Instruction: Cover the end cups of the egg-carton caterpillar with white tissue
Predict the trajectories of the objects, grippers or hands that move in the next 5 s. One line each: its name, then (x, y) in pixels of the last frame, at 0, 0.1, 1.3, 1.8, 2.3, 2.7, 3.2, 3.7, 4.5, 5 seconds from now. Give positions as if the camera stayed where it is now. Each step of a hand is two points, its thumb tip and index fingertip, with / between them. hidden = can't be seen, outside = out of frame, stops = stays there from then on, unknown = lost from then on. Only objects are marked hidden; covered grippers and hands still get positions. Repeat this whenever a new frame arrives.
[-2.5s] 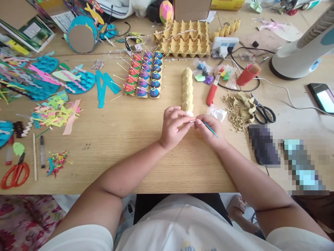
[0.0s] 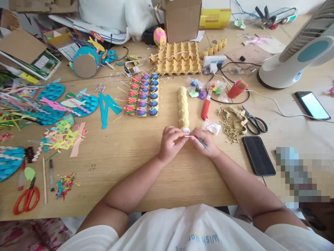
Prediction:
left hand: (190, 135)/(190, 132) (190, 135)/(190, 133) (191, 136)/(189, 130) (190, 135)/(189, 135) (190, 135)/(190, 132) (190, 135)/(189, 134) (189, 134)/(188, 131) (187, 133)/(184, 137) (191, 136)/(189, 133) (185, 133)/(188, 132)

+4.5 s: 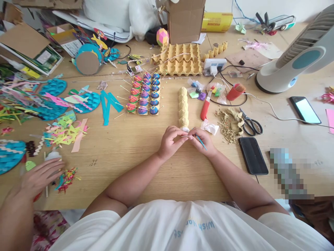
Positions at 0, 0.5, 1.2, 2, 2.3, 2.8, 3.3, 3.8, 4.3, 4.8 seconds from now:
left hand: (190, 134)/(188, 132) (185, 132)/(187, 131) (180, 127)/(179, 121) (185, 128)/(183, 123) stops
right hand: (189, 133)/(189, 136) (189, 133)/(190, 137) (189, 131)/(189, 134) (189, 133)/(189, 134) (188, 135)/(188, 136) (189, 132)/(190, 135) (188, 132)/(191, 135) (188, 131)/(195, 133) (189, 131)/(200, 131) (188, 129)/(199, 131)

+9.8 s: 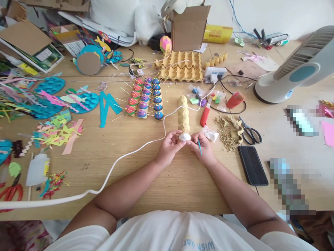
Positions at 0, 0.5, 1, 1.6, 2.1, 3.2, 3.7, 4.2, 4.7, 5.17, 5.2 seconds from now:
yellow egg-carton strip: (184, 119) (184, 119) (184, 118) (184, 118) (184, 118) (184, 119) (185, 119) (183, 119) (185, 117) (191, 116) (191, 116)
thin blue sculpting tool: (199, 146) (200, 146) (199, 145) (199, 146) (200, 145) (203, 145) (204, 145) (207, 143) (211, 139) hidden hidden
right hand: (185, 140)/(197, 140) (187, 139)/(197, 140) (185, 140)/(197, 140) (185, 140)/(197, 140) (186, 138)/(198, 140) (188, 136)/(199, 140) (191, 136)/(200, 140) (195, 134)/(201, 137) (202, 131)/(207, 135) (210, 130)/(212, 136) (210, 129)/(213, 136)

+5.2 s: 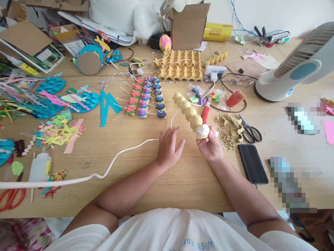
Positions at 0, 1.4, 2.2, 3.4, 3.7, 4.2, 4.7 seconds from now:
yellow egg-carton strip: (191, 115) (182, 118) stops
left hand: (183, 137)/(180, 125) (178, 129)/(178, 126) (182, 131)/(181, 125) (183, 132)/(182, 125) stops
right hand: (210, 128)/(213, 134) (192, 134)/(199, 136) (190, 135)/(197, 138) (193, 132)/(197, 136) stops

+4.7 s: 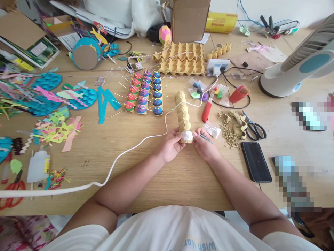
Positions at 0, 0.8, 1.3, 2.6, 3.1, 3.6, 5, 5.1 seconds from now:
right hand: (194, 130)/(200, 134) (192, 132)/(199, 133) (190, 133)/(199, 135) (185, 137)/(198, 137) (187, 136)/(198, 137) (187, 136)/(197, 138) (191, 137)/(196, 137) (188, 138)/(193, 138)

